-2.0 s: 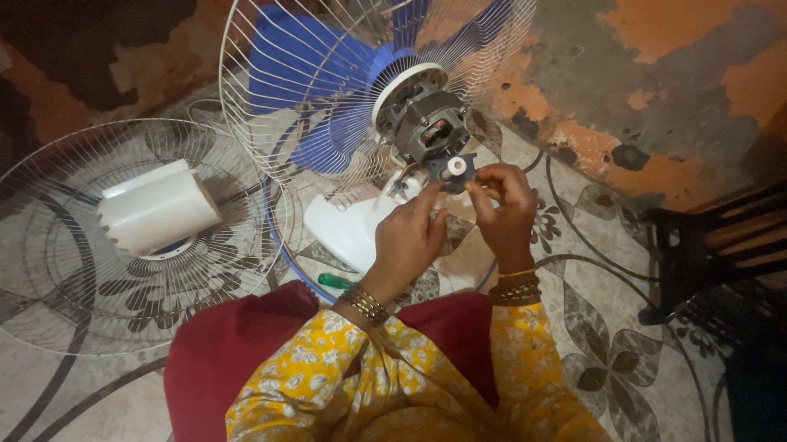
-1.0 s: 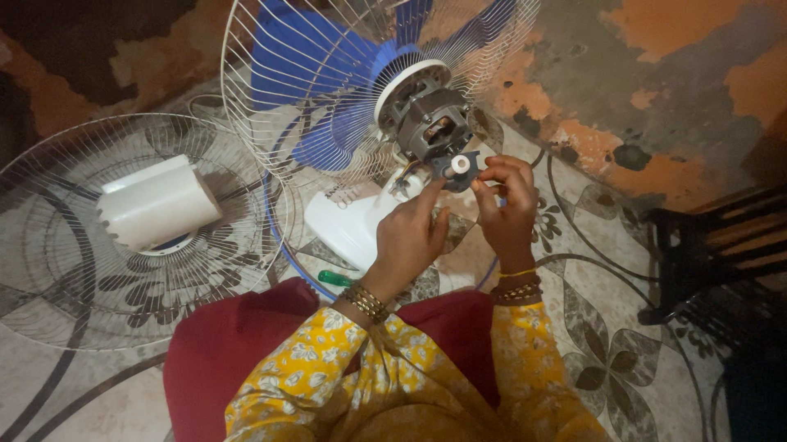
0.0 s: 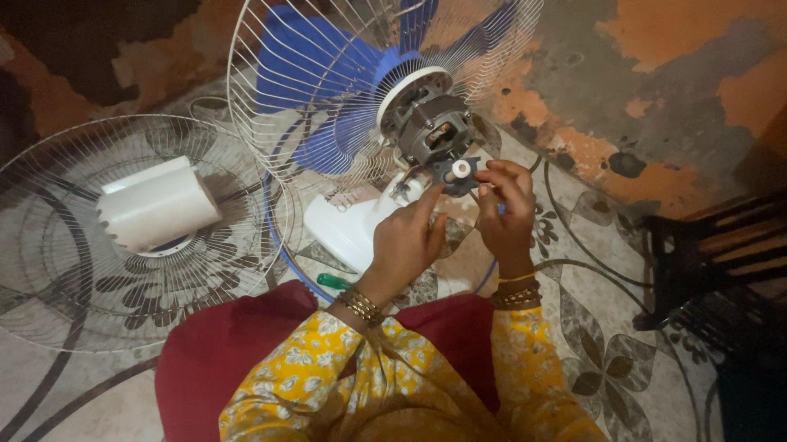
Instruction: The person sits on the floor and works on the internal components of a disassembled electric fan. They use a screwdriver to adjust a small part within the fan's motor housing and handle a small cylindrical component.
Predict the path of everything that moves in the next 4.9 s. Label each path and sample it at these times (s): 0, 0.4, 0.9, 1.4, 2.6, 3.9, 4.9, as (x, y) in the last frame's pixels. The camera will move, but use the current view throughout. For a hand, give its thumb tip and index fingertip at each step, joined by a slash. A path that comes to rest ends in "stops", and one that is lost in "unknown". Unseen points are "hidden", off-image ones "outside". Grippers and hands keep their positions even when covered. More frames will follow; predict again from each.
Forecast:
right hand: (482, 187)/(480, 176) (476, 188)/(480, 178) (470, 216)/(482, 182) (473, 186)/(477, 176) (471, 192)/(479, 173) (482, 189)/(480, 176) (482, 191)/(490, 183)

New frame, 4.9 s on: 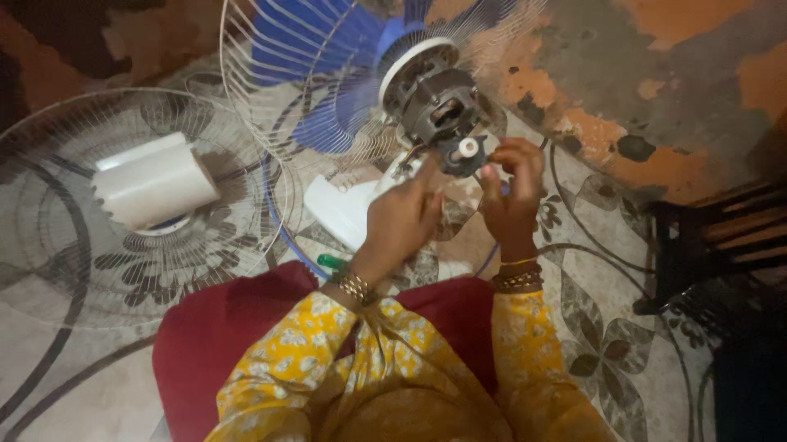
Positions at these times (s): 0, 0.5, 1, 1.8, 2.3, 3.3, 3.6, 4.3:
green-handled screwdriver: (332, 263) (329, 258) (326, 253) (632, 145) (596, 107) (568, 124) (603, 131) (605, 121)
left hand: (439, 195)/(433, 151) (392, 152)/(388, 138) (397, 169)/(396, 159) (434, 183)/(434, 175) (437, 183)/(433, 174) (435, 190)/(431, 178) (440, 199)/(438, 168) (444, 195)/(448, 164)
right hand: (492, 165)/(501, 157) (358, 262)/(361, 249) (330, 273)/(327, 255) (621, 165)/(619, 137) (590, 126)/(588, 94) (545, 136)/(567, 109) (557, 143)/(580, 119) (501, 150)/(522, 127)

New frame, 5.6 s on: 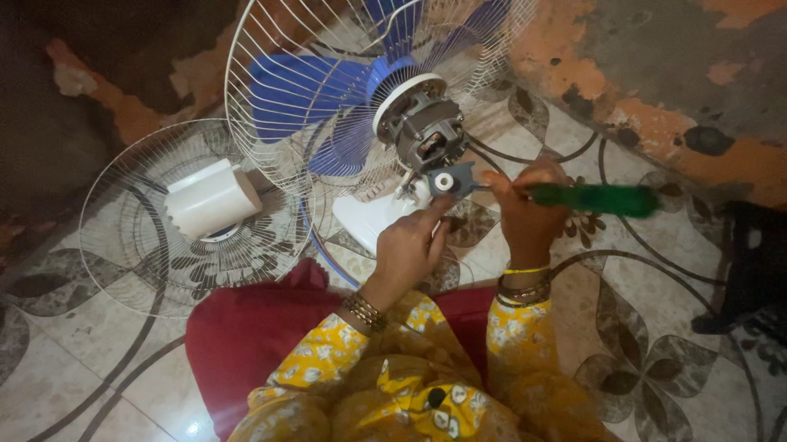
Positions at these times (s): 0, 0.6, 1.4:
green-handled screwdriver: (566, 195) (586, 263) (486, 215)
left hand: (444, 224)/(450, 196) (476, 193)/(475, 180) (473, 187)/(470, 175)
right hand: (489, 173)/(518, 189) (551, 185)/(559, 198) (457, 206)/(466, 210)

